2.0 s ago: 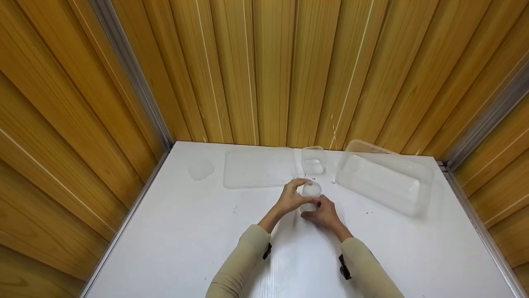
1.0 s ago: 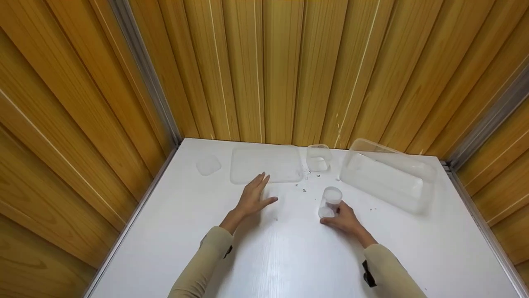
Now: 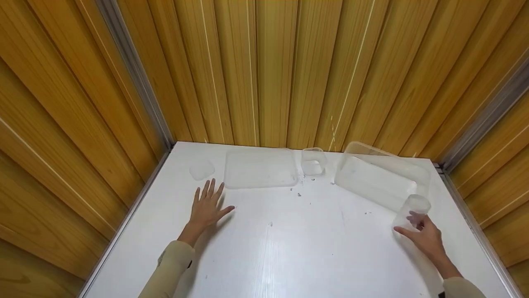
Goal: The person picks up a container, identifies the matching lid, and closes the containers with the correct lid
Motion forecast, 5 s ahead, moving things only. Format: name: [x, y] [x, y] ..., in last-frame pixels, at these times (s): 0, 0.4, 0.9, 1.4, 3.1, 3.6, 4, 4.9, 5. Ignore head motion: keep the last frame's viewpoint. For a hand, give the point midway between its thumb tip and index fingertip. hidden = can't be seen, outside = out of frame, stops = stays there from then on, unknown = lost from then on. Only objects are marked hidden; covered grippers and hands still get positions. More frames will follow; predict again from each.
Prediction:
clear cylindrical plastic jar: [410, 215] [444, 215] [458, 216] [460, 214] [460, 205] stops
round translucent jar lid: [418, 204] [455, 204] [467, 205] [471, 207] [471, 196] stops
large clear rectangular container: [383, 180] [383, 180] [383, 180] [383, 180] hidden [384, 199] [378, 204] [354, 207] [352, 207]
left hand: [233, 198] [229, 199] [225, 199] [225, 199] [221, 204] [225, 203] [224, 203] [227, 195] [228, 193]
right hand: [407, 223] [439, 223] [456, 226] [461, 227] unknown

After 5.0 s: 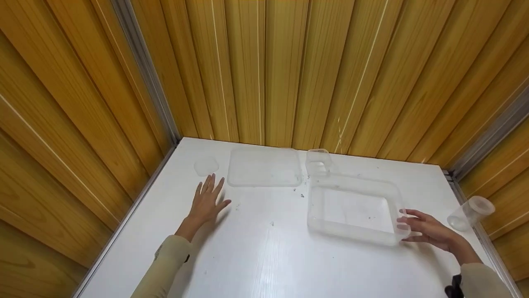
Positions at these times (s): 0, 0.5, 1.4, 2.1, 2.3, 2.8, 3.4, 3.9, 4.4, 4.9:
large clear rectangular container: [356, 210] [354, 209] [354, 209] [354, 209] [354, 209] [351, 209] [340, 207] [340, 208] [335, 205] [334, 204]
large translucent rectangular lid: [265, 166] [265, 166] [269, 168] [270, 161] [271, 163] [272, 153] [292, 154] [315, 173] [321, 187] [325, 189]
left hand: [231, 190] [232, 178] [237, 177] [250, 169] [250, 169] [254, 171] [268, 182] [286, 196] [287, 205] [286, 200]
right hand: [408, 218] [406, 219] [405, 219] [403, 219] [403, 219] [401, 218] [390, 216] [388, 216] [384, 213] [382, 213]

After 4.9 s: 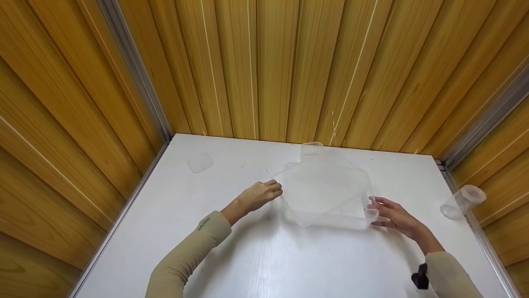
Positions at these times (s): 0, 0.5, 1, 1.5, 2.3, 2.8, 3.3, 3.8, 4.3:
left hand: [281, 194] [284, 191] [287, 199] [284, 189] [285, 184] [289, 180] [302, 184] [302, 177] unknown
right hand: [377, 204] [377, 203] [373, 212] [373, 214] [370, 213] stops

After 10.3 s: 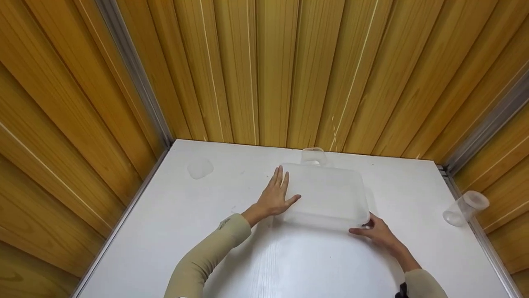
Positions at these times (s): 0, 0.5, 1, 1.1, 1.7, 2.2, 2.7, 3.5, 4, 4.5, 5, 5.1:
right hand: [359, 223] [359, 225] [365, 222] [364, 222] [347, 222] [334, 231] [340, 228] stops

